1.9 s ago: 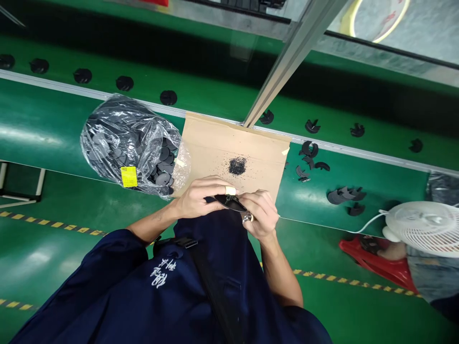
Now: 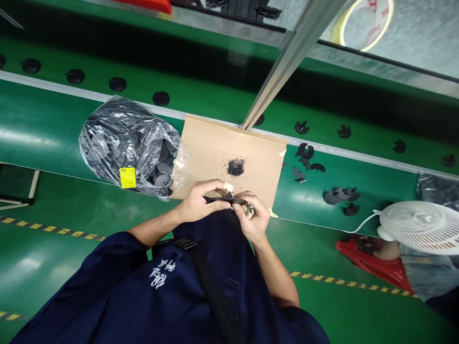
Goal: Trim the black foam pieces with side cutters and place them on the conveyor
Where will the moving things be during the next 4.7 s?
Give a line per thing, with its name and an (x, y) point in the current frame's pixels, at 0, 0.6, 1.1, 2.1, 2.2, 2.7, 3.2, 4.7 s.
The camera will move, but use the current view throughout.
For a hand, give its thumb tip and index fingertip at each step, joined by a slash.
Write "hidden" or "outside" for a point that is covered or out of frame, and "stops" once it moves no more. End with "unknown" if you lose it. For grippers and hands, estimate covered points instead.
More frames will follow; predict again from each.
black round foam piece: (224, 200) (223, 216) (222, 198) (220, 201) (220, 201) (218, 195) (234, 173) (223, 185)
yellow-handled side cutters: (248, 209) (251, 213) (252, 207) (240, 201) (239, 201) (242, 189) (247, 176) (256, 189)
left hand: (233, 207)/(236, 192) (231, 211)/(229, 208) (232, 204)/(229, 191) (230, 206)/(229, 199) (231, 207)/(230, 199) (229, 196)/(229, 187) (233, 178)/(237, 170) (227, 188)/(228, 178)
right hand: (233, 202)/(232, 200) (233, 211)/(234, 208) (236, 199)/(237, 199) (236, 198)/(234, 192) (238, 197)/(235, 192) (247, 188)/(241, 187) (246, 178)/(247, 174) (247, 190)/(245, 177)

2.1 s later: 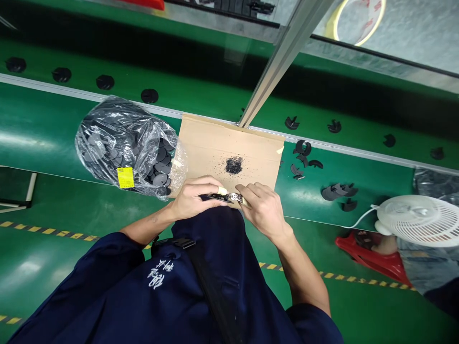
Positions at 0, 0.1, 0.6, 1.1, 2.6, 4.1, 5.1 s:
black round foam piece: (217, 198) (217, 198) (216, 192) (232, 171) (221, 182) (224, 183) (225, 182)
yellow-handled side cutters: (237, 198) (237, 198) (240, 186) (245, 173) (253, 185) (253, 193) (250, 195)
left hand: (228, 203)/(226, 195) (228, 204)/(227, 195) (226, 193)/(226, 184) (231, 175)/(235, 167) (225, 185)/(225, 175) (229, 186)/(227, 178) (230, 184)/(227, 178)
right hand: (234, 195)/(232, 189) (236, 193)/(233, 189) (245, 185)/(239, 184) (244, 175)/(245, 172) (244, 186)/(242, 174) (238, 187)/(239, 188) (234, 189)/(236, 191)

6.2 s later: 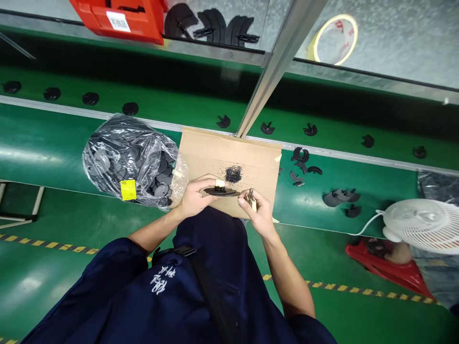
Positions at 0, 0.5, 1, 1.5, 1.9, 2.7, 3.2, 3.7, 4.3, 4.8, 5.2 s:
black round foam piece: (221, 192) (224, 193) (226, 198) (226, 204) (225, 205) (222, 207) (221, 180) (216, 173) (186, 119) (181, 116) (181, 116)
yellow-handled side cutters: (251, 199) (253, 204) (249, 210) (244, 203) (241, 204) (235, 206) (239, 179) (237, 181) (237, 187) (241, 178) (234, 184)
black crescent foam piece: (224, 121) (224, 121) (224, 121) (224, 121) (224, 121) (224, 121) (224, 121) (224, 121) (224, 121) (224, 121) (186, 70)
left hand: (225, 194)/(227, 185) (227, 196)/(228, 186) (225, 198)/(228, 192) (226, 203)/(228, 197) (227, 205)/(228, 200) (225, 209)/(227, 204) (224, 184)/(224, 182) (213, 173)/(215, 172) (186, 119)/(185, 113) (207, 118)/(203, 111) (210, 119)/(204, 111)
right hand: (237, 195)/(241, 200) (239, 198)/(240, 196) (239, 204)/(235, 203) (244, 200)/(236, 196) (243, 200)/(236, 198) (242, 202)/(238, 206) (239, 185)/(239, 182) (232, 190)/(234, 180) (237, 177)/(233, 179) (233, 176)/(233, 170) (231, 184)/(228, 179)

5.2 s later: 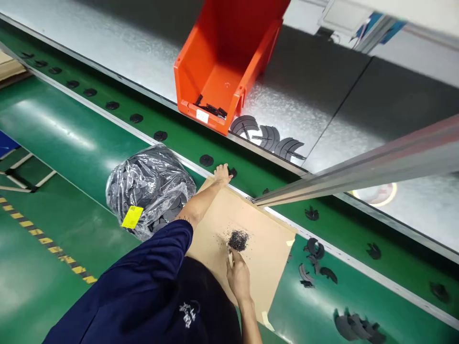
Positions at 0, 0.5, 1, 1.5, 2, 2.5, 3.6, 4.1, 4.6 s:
black round foam piece: (207, 161) (207, 161) (207, 161) (204, 157) (203, 157) (201, 155) (207, 151) (192, 160) (192, 160)
yellow-handled side cutters: (230, 257) (234, 274) (231, 269) (246, 269) (244, 261) (243, 261) (239, 261) (240, 260) (227, 264)
black crescent foam piece: (232, 172) (231, 175) (234, 251) (242, 260) (235, 258) (233, 257) (230, 256) (230, 256) (217, 254)
left hand: (230, 175)/(228, 167) (235, 173)/(232, 169) (231, 259)/(232, 250) (206, 160)/(203, 157) (202, 157)/(197, 152) (202, 158)/(198, 149) (211, 154)/(204, 145) (196, 154)/(193, 149) (173, 209)/(179, 204)
right hand: (227, 256)/(226, 247) (226, 268)/(227, 266) (232, 254)/(230, 255) (238, 259)/(241, 256) (235, 254)/(238, 256) (232, 253)/(237, 254) (231, 252)/(235, 255) (228, 254)/(233, 255) (217, 254)/(223, 256)

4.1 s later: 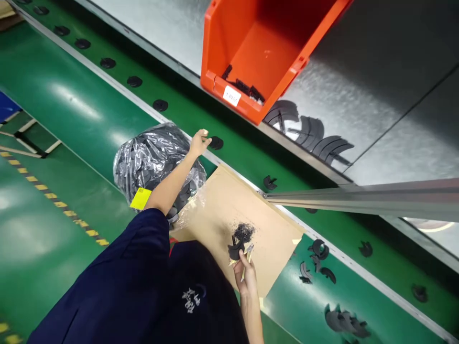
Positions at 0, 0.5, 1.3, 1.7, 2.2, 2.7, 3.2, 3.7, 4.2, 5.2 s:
yellow-handled side cutters: (247, 258) (235, 260) (238, 289) (247, 307) (245, 313) (247, 301) (244, 306) (243, 307) (239, 331) outside
black crescent foam piece: (236, 250) (220, 257) (214, 307) (223, 342) outside (225, 339) (227, 343) (225, 336) outside outside
small dark foam disc: hidden hidden (201, 246) (219, 283) (216, 277) (217, 289) (218, 295) (219, 292) hidden hidden
left hand: (209, 141)/(207, 135) (182, 198)/(188, 192) (197, 245)/(199, 232) (219, 288)/(220, 279) (222, 284)/(221, 270) (214, 286)/(220, 292) (205, 285)/(219, 303) (217, 296)/(226, 276) (218, 314)/(226, 304) outside/(232, 334)
right hand: (235, 251)/(240, 251) (224, 251)/(230, 252) (223, 285)/(228, 280) (233, 307)/(236, 301) (227, 311)/(232, 297) (231, 302)/(234, 294) (228, 309)/(231, 288) (223, 300)/(229, 292) (224, 318)/(228, 313) (220, 336)/(221, 330)

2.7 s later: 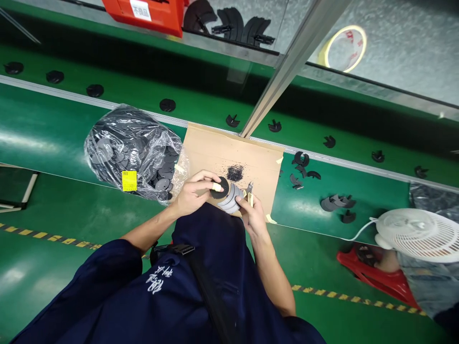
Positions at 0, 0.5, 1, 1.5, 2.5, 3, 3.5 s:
yellow-handled side cutters: (250, 195) (248, 197) (248, 200) (248, 209) (248, 215) (252, 217) (245, 203)
black crescent foam piece: (231, 200) (231, 201) (229, 200) (226, 202) (224, 210) (225, 216) (220, 202)
left hand: (216, 188)/(222, 190) (212, 196)/(226, 199) (223, 196)/(224, 180) (226, 201)/(230, 193) (232, 217)/(238, 201) (229, 213)/(230, 210) (230, 203)/(230, 197)
right hand: (235, 194)/(239, 196) (233, 196)/(234, 191) (228, 196)/(234, 196) (232, 203)/(234, 199) (231, 209)/(232, 208) (234, 216)/(234, 210) (236, 196)/(235, 195)

